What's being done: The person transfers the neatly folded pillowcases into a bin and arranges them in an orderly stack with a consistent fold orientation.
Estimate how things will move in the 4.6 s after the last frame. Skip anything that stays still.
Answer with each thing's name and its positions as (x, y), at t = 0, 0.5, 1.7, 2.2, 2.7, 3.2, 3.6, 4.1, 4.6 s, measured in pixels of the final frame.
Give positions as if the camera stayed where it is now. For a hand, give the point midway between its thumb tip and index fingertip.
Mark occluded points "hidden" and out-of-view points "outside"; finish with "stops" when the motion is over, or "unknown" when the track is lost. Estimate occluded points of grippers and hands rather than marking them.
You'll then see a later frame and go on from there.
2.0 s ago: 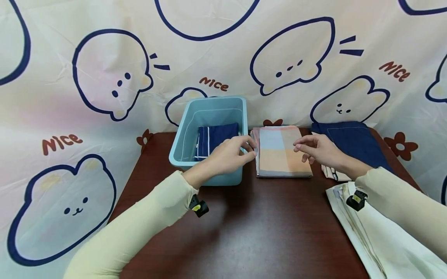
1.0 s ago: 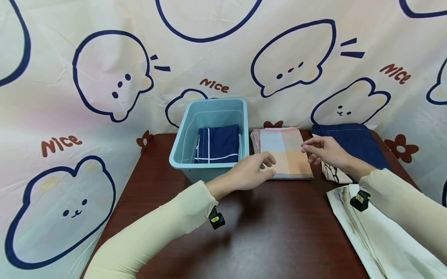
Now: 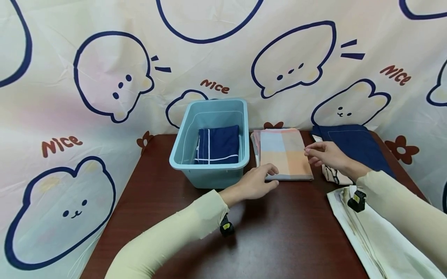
left hand: (274, 177) (273, 178) (269, 174) (265, 170) (263, 167) (263, 167) (262, 166) (260, 163) (262, 169)
right hand: (300, 150) (301, 152) (303, 154) (303, 154) (304, 156) (304, 156) (301, 159) (299, 166) (301, 164)

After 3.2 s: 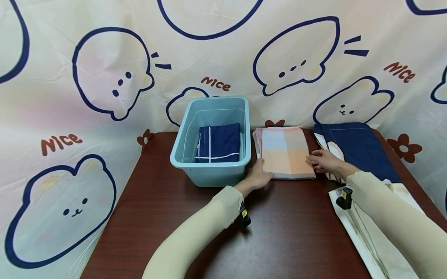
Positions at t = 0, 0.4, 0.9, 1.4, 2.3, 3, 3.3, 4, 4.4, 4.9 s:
folded pastel plaid pillowcase: (285, 152) (286, 154) (287, 156) (287, 159) (290, 166) stops
right hand: (306, 154) (303, 157) (301, 165) (302, 163) (308, 162) stops

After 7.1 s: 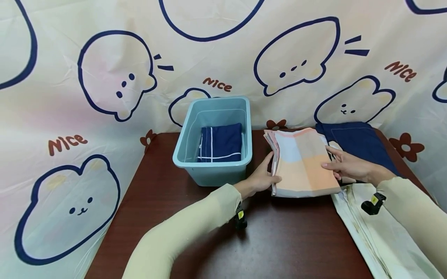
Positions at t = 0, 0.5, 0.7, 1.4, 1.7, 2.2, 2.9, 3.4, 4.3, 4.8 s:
folded pastel plaid pillowcase: (302, 162) (303, 161) (304, 160) (305, 157) (305, 155) (305, 151) (302, 146) (295, 142) (278, 138) (267, 137)
left hand: (273, 163) (274, 163) (275, 162) (275, 159) (274, 157) (274, 153) (270, 148) (264, 142) (247, 136) (237, 134)
right hand: (319, 154) (320, 152) (321, 151) (322, 147) (321, 145) (322, 141) (319, 135) (313, 131) (296, 127) (286, 126)

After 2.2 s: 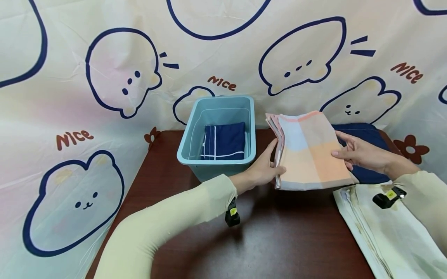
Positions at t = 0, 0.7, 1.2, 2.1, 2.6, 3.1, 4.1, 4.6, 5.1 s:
folded pastel plaid pillowcase: (309, 151) (306, 145) (300, 142) (282, 137) (272, 136) (264, 134) (253, 133) (247, 131) (243, 131)
left hand: (278, 152) (274, 147) (268, 141) (251, 135) (241, 133) (233, 132) (223, 131) (219, 130) (214, 128)
right hand: (326, 141) (323, 135) (317, 131) (301, 126) (290, 126) (282, 125) (271, 123) (265, 123) (262, 122)

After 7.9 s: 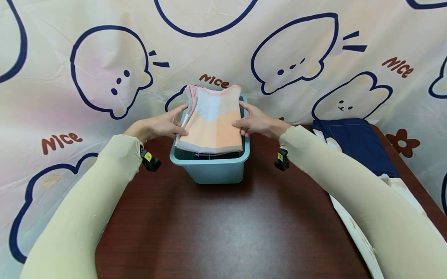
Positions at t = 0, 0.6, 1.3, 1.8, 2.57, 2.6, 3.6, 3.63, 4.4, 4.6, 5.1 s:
folded pastel plaid pillowcase: (212, 120) (211, 121) (211, 124) (211, 125) (212, 129) (212, 129) (212, 132) (212, 132) (212, 133) (212, 133) (221, 144)
left hand: (185, 118) (186, 119) (188, 122) (189, 123) (190, 126) (190, 126) (192, 128) stops
right hand: (229, 111) (228, 111) (227, 114) (227, 115) (226, 117) (226, 117) (225, 119) stops

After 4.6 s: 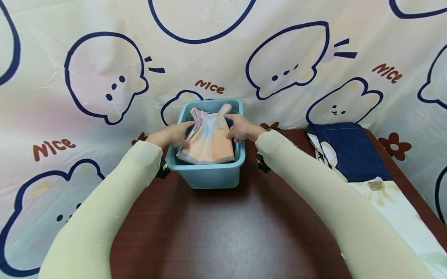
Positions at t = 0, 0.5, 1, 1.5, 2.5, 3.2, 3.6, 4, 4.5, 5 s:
folded pastel plaid pillowcase: (207, 137) (218, 147) stops
left hand: (188, 134) (190, 132) (190, 131) (190, 130) (195, 133) (206, 143) (212, 149) (219, 152) (230, 153) (244, 155)
right hand: (220, 125) (218, 126) (220, 125) (226, 125) (243, 132) (262, 143) (269, 146) (276, 148) (283, 148) (290, 147)

